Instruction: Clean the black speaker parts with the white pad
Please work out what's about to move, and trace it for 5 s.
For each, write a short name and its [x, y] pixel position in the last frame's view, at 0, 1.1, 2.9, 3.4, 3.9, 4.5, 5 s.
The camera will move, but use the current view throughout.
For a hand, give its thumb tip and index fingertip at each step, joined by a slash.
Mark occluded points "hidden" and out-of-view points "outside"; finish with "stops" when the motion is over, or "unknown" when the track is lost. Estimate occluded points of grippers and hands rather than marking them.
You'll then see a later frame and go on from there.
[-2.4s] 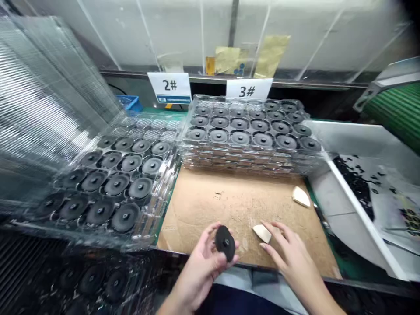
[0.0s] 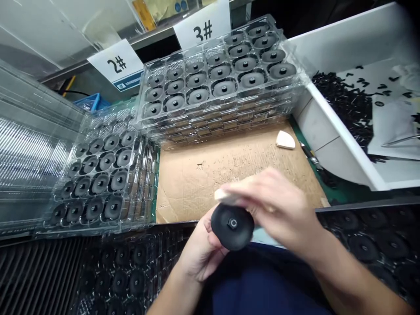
black oval speaker part: [232, 225] [210, 210] [223, 240] [216, 229] [209, 217] [208, 214] [220, 236]
white wedge-shaped pad: [224, 195] [218, 227] [213, 231] [189, 252] [232, 187] [198, 236] [237, 227]
left hand: [223, 236]/[233, 202] [214, 208]/[214, 191] [224, 243]/[232, 213] [216, 221]/[223, 215] [196, 221]/[213, 199] [205, 224]/[211, 200] [215, 250]/[221, 208]
right hand: [244, 203]/[224, 198] [212, 212]/[199, 209] [235, 235]/[209, 237] [219, 238]/[198, 239] [233, 196]/[222, 190] [206, 233]/[189, 227] [240, 237]/[222, 227]

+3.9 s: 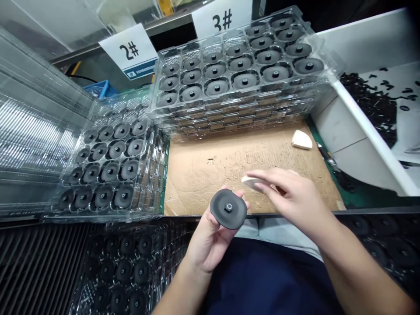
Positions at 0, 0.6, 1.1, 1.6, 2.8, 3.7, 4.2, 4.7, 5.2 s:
black oval speaker part: [228, 209] [227, 206] [244, 229] hidden [236, 216] [233, 206] [265, 201] [264, 214] [234, 235]
white wedge-shaped pad: [251, 181] [225, 226] [266, 218] [212, 224] [250, 234] [268, 217] [268, 224] [281, 208] [209, 215]
left hand: [217, 212]/[230, 192] [227, 216]/[228, 193] [243, 242]/[241, 201] unknown
right hand: [252, 190]/[240, 183] [234, 225]/[215, 218] [271, 230]/[250, 219] [246, 227]/[221, 227] [254, 244]/[241, 225] [266, 211]/[253, 203] [289, 224]/[266, 211] [296, 214]/[271, 205] [237, 206]/[214, 208]

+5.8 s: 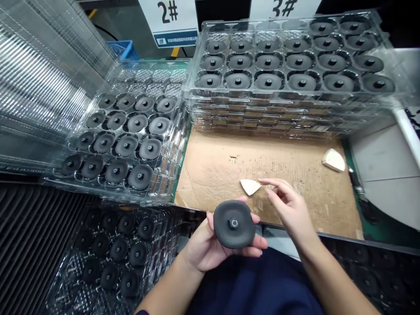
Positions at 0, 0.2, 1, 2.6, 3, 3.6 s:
black oval speaker part: [234, 224] [240, 217] [294, 243] [277, 212] [200, 180] hidden
left hand: [210, 210]/[243, 198] [230, 222]/[232, 180] [315, 282]/[283, 189] [266, 204]/[258, 220] [191, 184]/[195, 185] [164, 83]/[159, 75]
right hand: [265, 189]/[257, 183] [262, 201]/[254, 197] [313, 257]/[299, 243] unknown

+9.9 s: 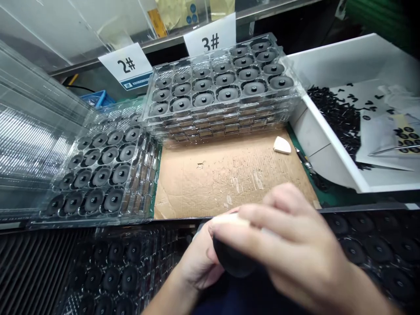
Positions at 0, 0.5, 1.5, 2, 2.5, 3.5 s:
white wedge-shaped pad: [230, 220] [212, 200] [170, 227] [179, 211] [211, 220] [216, 231]
black oval speaker part: [222, 231] [214, 233] [179, 212] [193, 226] [225, 232] [225, 222]
right hand: [241, 240]/[217, 241] [226, 210]/[208, 206] [174, 224]/[160, 220] [192, 223]/[176, 214] [227, 222]/[205, 227] [246, 247]/[216, 242]

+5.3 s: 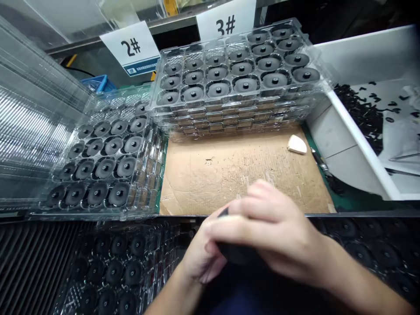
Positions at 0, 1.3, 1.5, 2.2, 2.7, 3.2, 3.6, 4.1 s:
white wedge-shaped pad: hidden [234, 222] [242, 223] [211, 210] [221, 228] [234, 253] [247, 211] hidden
black oval speaker part: hidden [240, 250] [230, 220] hidden hidden [236, 232] [238, 224] hidden
right hand: [236, 230]/[212, 229] [259, 226]/[232, 227] [250, 231]/[234, 213] [212, 229]/[203, 213] unknown

